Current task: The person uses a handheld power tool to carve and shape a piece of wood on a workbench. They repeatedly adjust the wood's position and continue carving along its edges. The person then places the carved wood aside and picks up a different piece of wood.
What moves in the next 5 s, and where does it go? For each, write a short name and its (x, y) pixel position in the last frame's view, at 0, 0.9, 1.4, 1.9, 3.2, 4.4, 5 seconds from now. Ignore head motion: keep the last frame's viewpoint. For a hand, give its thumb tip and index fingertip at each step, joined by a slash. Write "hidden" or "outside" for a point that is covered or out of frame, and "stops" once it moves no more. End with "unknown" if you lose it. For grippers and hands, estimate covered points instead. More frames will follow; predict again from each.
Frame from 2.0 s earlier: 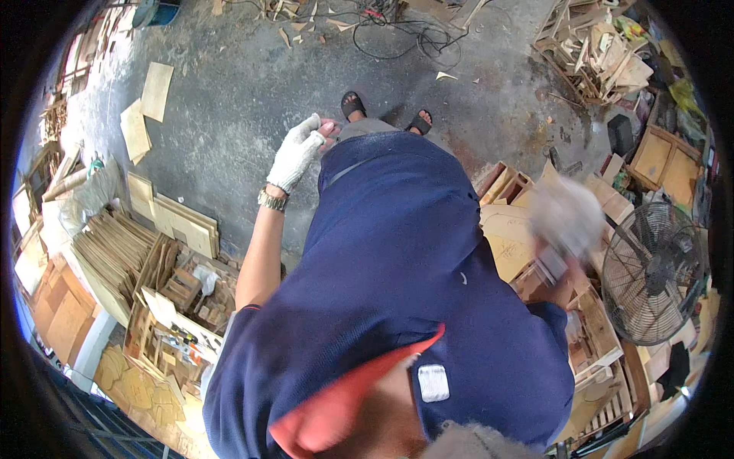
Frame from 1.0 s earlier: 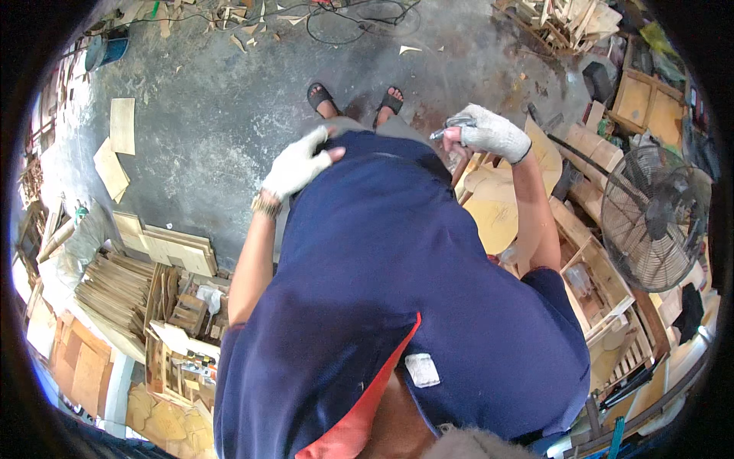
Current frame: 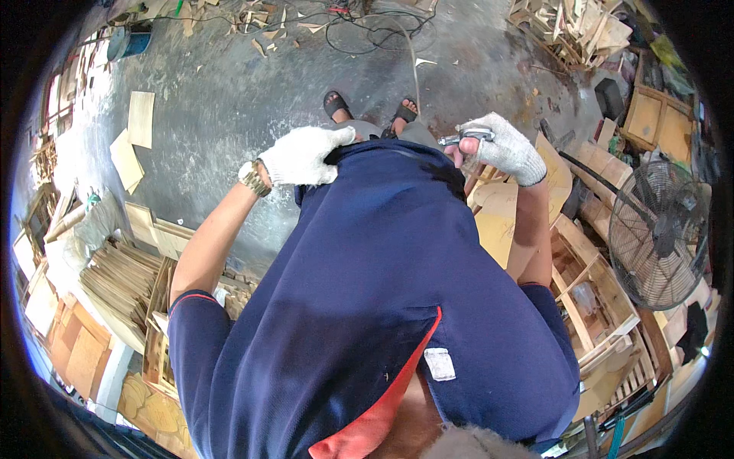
metal air blow gun with hose: (468, 135) (427, 138) (497, 119) (489, 154) (323, 129) (391, 7) (512, 148)
left hand: (342, 174)/(353, 137) (364, 237)/(358, 239) (370, 137)/(368, 114) (323, 118)/(317, 121) (318, 52)/(344, 58) (265, 90)/(287, 82) (272, 88)/(292, 79)
right hand: (457, 144)/(456, 156) (419, 159)/(430, 158) (485, 127)/(509, 132) (476, 163)/(481, 163) (330, 142)/(342, 146) (460, 5)/(353, 104) (621, 101)/(476, 273)

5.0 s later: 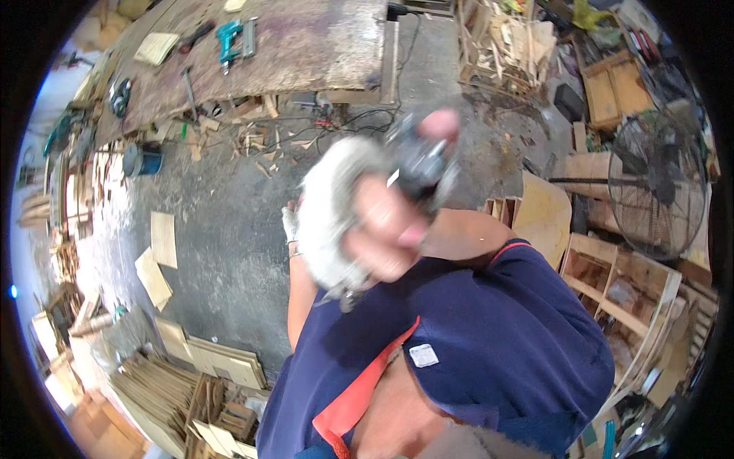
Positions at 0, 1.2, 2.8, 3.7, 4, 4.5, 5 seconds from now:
metal air blow gun with hose: (417, 161) (396, 246) hidden hidden hidden hidden hidden
left hand: (284, 203)/(299, 193) (354, 133)/(352, 135) (426, 123)/(415, 135) (292, 173)/(291, 161) (276, 171)/(283, 160) (306, 173)/(313, 168) (327, 164)/(330, 165)
right hand: (471, 102)/(432, 232) (392, 251)/(403, 228) (371, 101)/(370, 91) (507, 66)/(513, 56) (541, 82)/(550, 76) (553, 82)/(561, 78) (509, 112)/(519, 99)

